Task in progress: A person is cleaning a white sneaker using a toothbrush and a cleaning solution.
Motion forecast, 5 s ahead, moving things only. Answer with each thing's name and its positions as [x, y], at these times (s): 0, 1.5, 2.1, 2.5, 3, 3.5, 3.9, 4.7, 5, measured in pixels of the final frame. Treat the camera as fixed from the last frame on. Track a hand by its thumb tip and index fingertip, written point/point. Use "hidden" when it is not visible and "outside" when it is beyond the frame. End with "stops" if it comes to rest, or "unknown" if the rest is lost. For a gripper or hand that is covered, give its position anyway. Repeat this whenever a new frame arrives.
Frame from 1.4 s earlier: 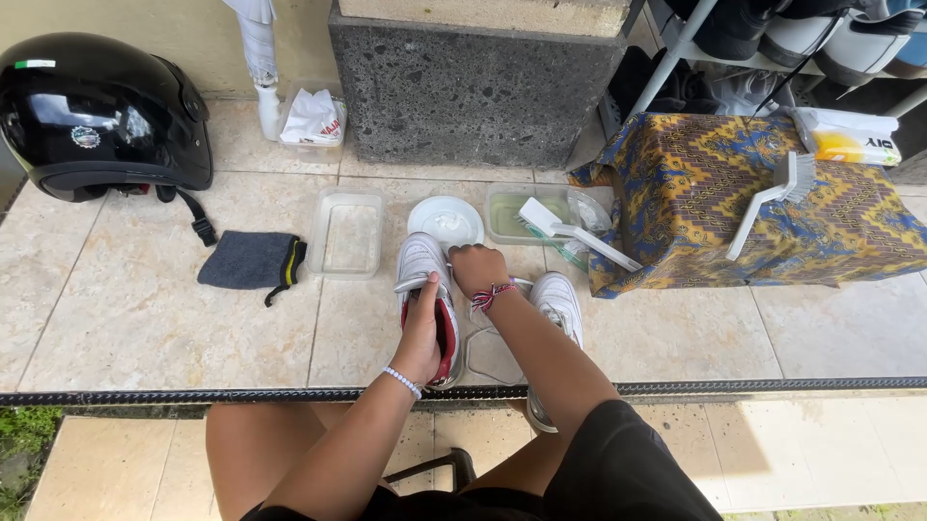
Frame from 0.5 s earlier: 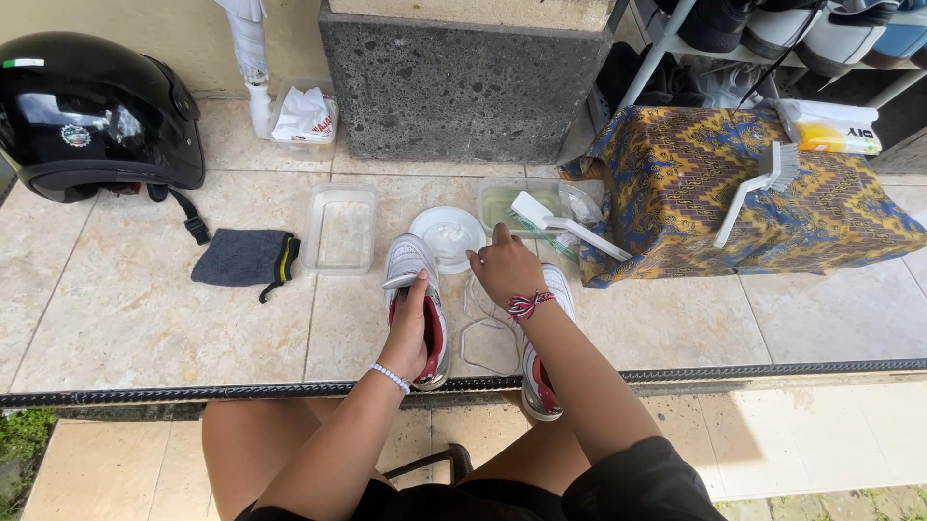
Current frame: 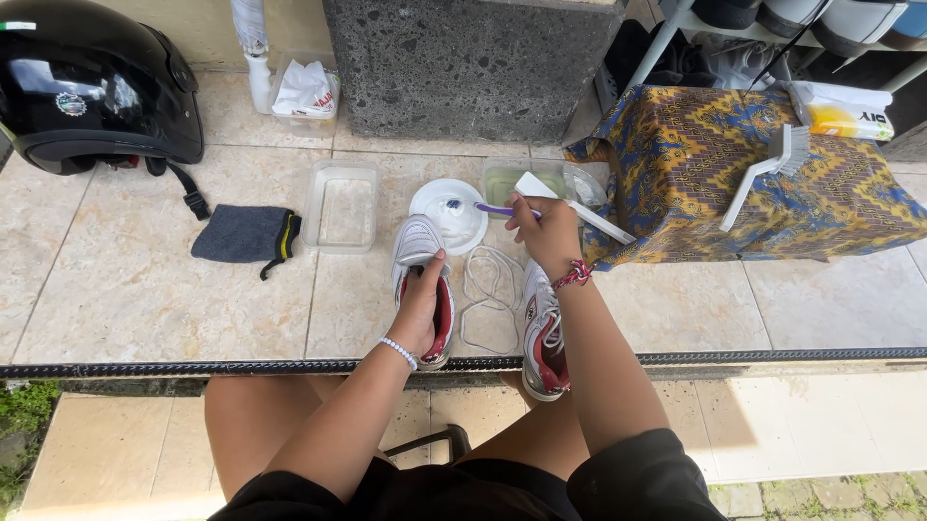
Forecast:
white and red unlaced sneaker: [422, 282] [412, 279] [414, 278] [415, 279] [416, 279] [419, 259] stops
purple and white toothbrush: [494, 210] [477, 231] [476, 225] [484, 220] [482, 206] [470, 232] [470, 237] [453, 255] [450, 248]
left hand: [450, 243]/[428, 255] [437, 238]/[425, 247] [440, 237]/[428, 246] [441, 240]/[427, 247] [472, 274]/[432, 261] [465, 276]/[425, 247] [447, 253]/[412, 234] [428, 249]/[407, 234] [436, 252]/[415, 235]
right hand: [514, 197]/[504, 211] [502, 239]/[495, 249] [492, 241]/[493, 237] [509, 234]/[498, 241] [505, 229]/[489, 236] [485, 257]/[464, 249] [482, 267]/[469, 249] [465, 280]/[454, 246] [463, 273]/[451, 238]

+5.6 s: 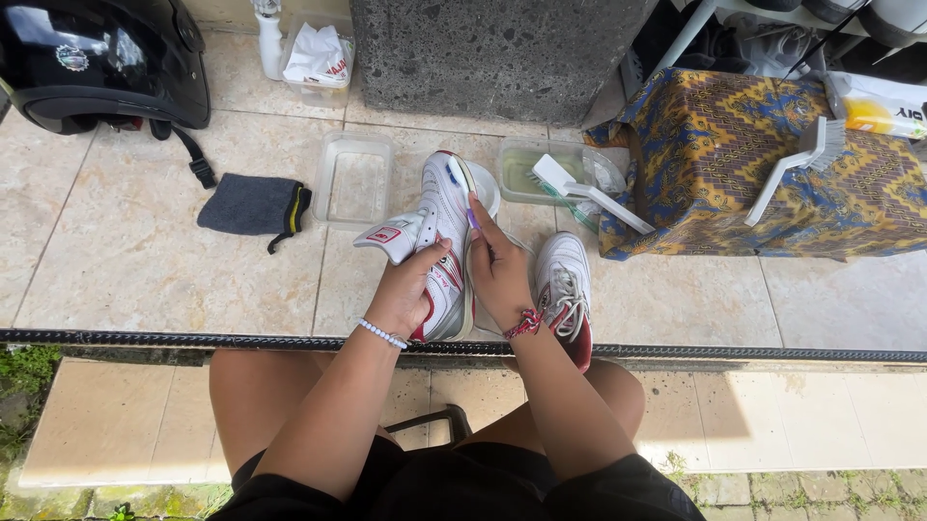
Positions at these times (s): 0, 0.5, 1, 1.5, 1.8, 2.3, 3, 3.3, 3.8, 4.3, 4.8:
white and red unlaced sneaker: [437, 240] [436, 240] [441, 245] [438, 252] [433, 261] [437, 256] [442, 245] [439, 244] [429, 238] [437, 262] [440, 262]
purple and white toothbrush: [471, 210] [476, 216] [480, 222] [476, 225] [537, 198] [530, 192] [528, 185] [482, 229] [470, 247] [468, 242] [467, 230]
left hand: [459, 239]/[439, 217] [450, 244]/[430, 222] [458, 247]/[441, 226] [456, 251]/[439, 233] [450, 259]/[432, 240] [454, 255]/[436, 236] [457, 238]/[441, 223] [455, 234]/[439, 221] [447, 226]/[430, 211] [453, 251]/[439, 237] [462, 254]/[449, 238]
right hand: [482, 239]/[473, 201] [491, 245]/[482, 210] [488, 251]/[483, 215] [490, 246]/[477, 211] [540, 217]/[536, 197] [537, 212]/[533, 203] [538, 198]/[531, 191] [500, 257]/[489, 227] [478, 272]/[472, 240] [477, 267]/[471, 233] [477, 261]/[472, 220]

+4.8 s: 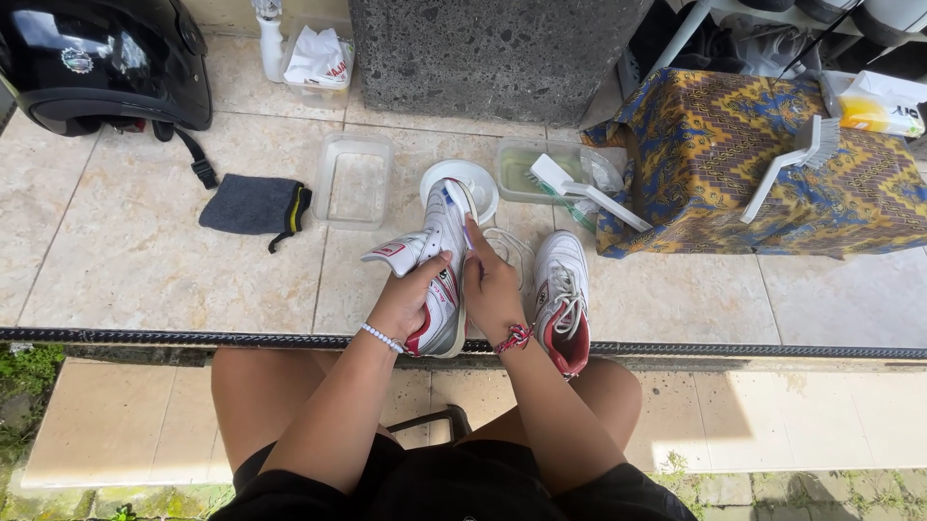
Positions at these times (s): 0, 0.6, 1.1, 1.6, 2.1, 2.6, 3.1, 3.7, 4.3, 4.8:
white and red unlaced sneaker: [439, 262] [420, 253] [432, 252] [432, 260] [429, 260] [428, 255] [427, 255] [434, 258] [439, 264] [433, 258]
purple and white toothbrush: [465, 230] [455, 257] [454, 262] [457, 258] [459, 264] [463, 260] [463, 261] [464, 255] [478, 237] [476, 235]
left hand: [460, 254]/[447, 239] [431, 242]/[421, 229] [456, 251]/[433, 230] [461, 261]/[436, 236] [458, 257]/[432, 233] [453, 246]/[430, 228] [453, 249]/[426, 229] [457, 254]/[433, 231] [463, 263]/[443, 238] [454, 254]/[432, 229]
right hand: [475, 260]/[469, 221] [469, 288]/[459, 248] [460, 289]/[455, 245] [467, 280]/[465, 238] [466, 291]/[462, 249] [469, 285]/[464, 242] [466, 282]/[461, 240] [466, 276]/[461, 234] [480, 258]/[478, 217] [480, 258]/[478, 219]

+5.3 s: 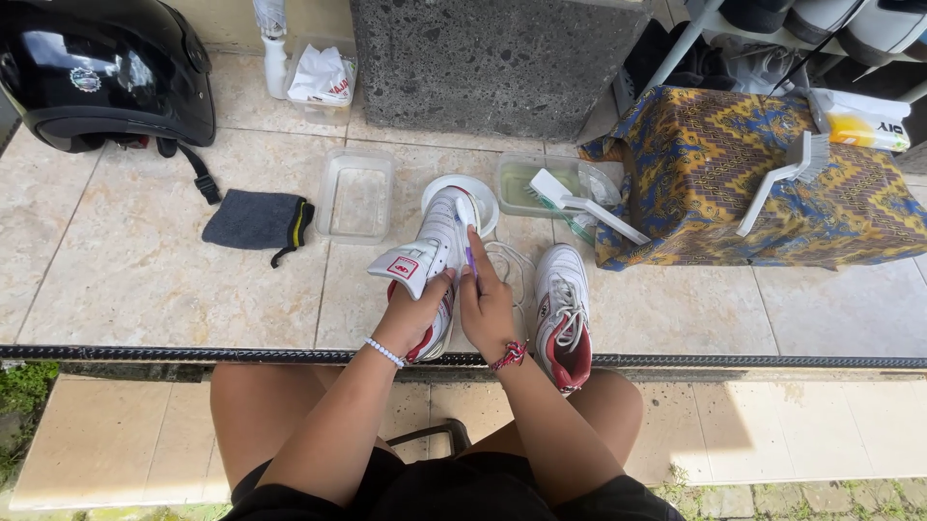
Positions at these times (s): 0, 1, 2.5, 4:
purple and white toothbrush: [469, 250] [465, 252] [462, 264] [456, 282]
left hand: [458, 266]/[435, 245] [460, 281]/[435, 261] [451, 251]/[422, 231] [444, 267]/[424, 242]
right hand: [471, 274]/[469, 231] [468, 276]/[463, 232] [462, 286]/[462, 238] [461, 301]/[456, 261]

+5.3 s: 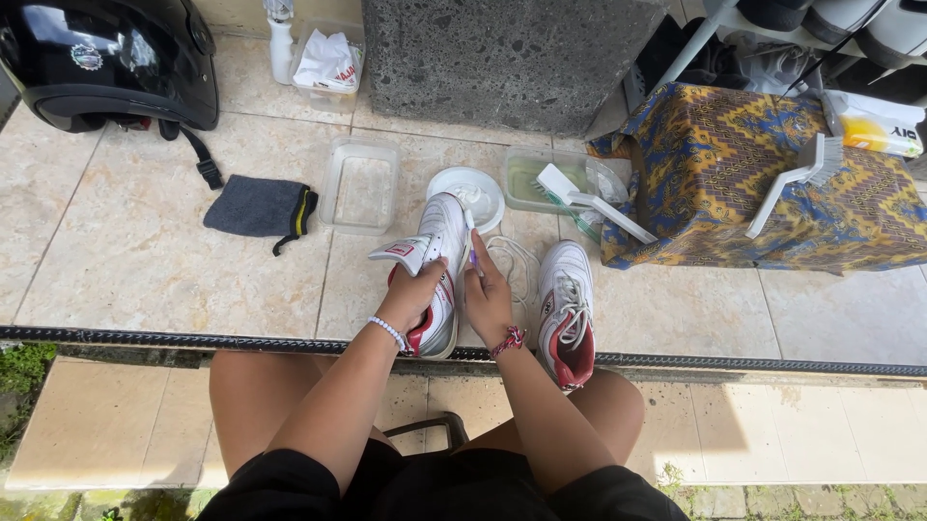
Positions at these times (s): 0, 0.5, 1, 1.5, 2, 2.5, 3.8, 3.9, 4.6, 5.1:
purple and white toothbrush: [474, 255] [467, 250] [475, 247] [455, 247] [465, 248] [474, 253] [452, 267] [459, 260] [461, 241] [483, 250]
left hand: [445, 261]/[428, 241] [460, 264]/[442, 246] [455, 276]/[443, 254] [462, 277]/[449, 251] [463, 244]/[456, 244] [468, 267]/[462, 259] [462, 275]/[454, 255] [461, 278]/[453, 258] [465, 282]/[460, 263] [472, 286]/[474, 272]
right hand: [474, 271]/[475, 236] [473, 268]/[466, 233] [483, 263]/[473, 231] [466, 263]/[454, 231] [473, 265]/[463, 232] [480, 266]/[471, 233] [466, 288]/[451, 254] [468, 278]/[456, 244] [465, 262]/[456, 224] [487, 263]/[478, 228]

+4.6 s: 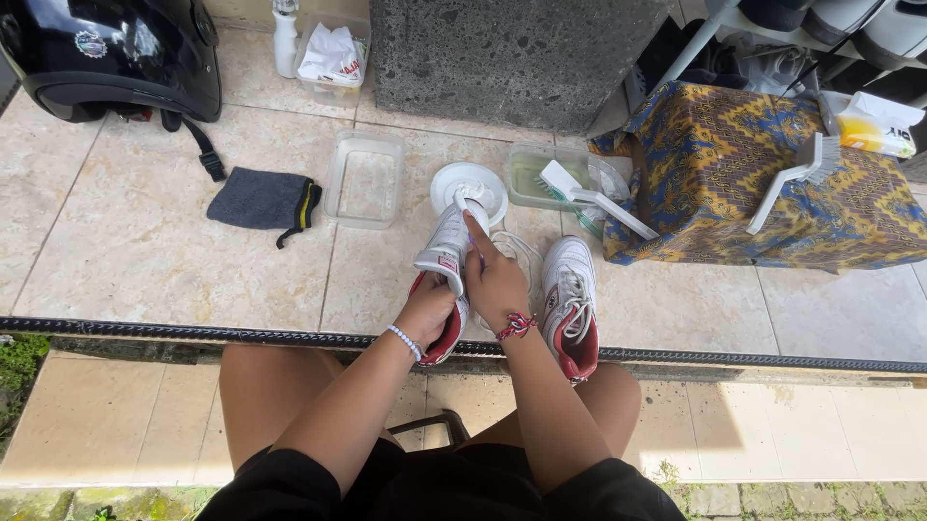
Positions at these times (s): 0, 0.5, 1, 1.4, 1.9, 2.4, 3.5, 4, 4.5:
purple and white toothbrush: [469, 232] [490, 241] [472, 251] [471, 256] [474, 251] [462, 257] [462, 263] [467, 226] [468, 226]
left hand: [471, 274]/[465, 254] [478, 277]/[479, 263] [474, 269]/[466, 251] [469, 257]/[459, 238] [471, 261]/[459, 240] [467, 263]/[458, 241] [405, 213]/[461, 228] [456, 261]/[458, 254] [463, 247]/[464, 245]
right hand: [474, 252]/[464, 214] [494, 253]/[486, 219] [474, 265]/[467, 226] [478, 273]/[465, 240] [481, 266]/[467, 233] [471, 279]/[458, 245] [474, 274]/[452, 244] [477, 248]/[460, 218] [476, 248]/[461, 215]

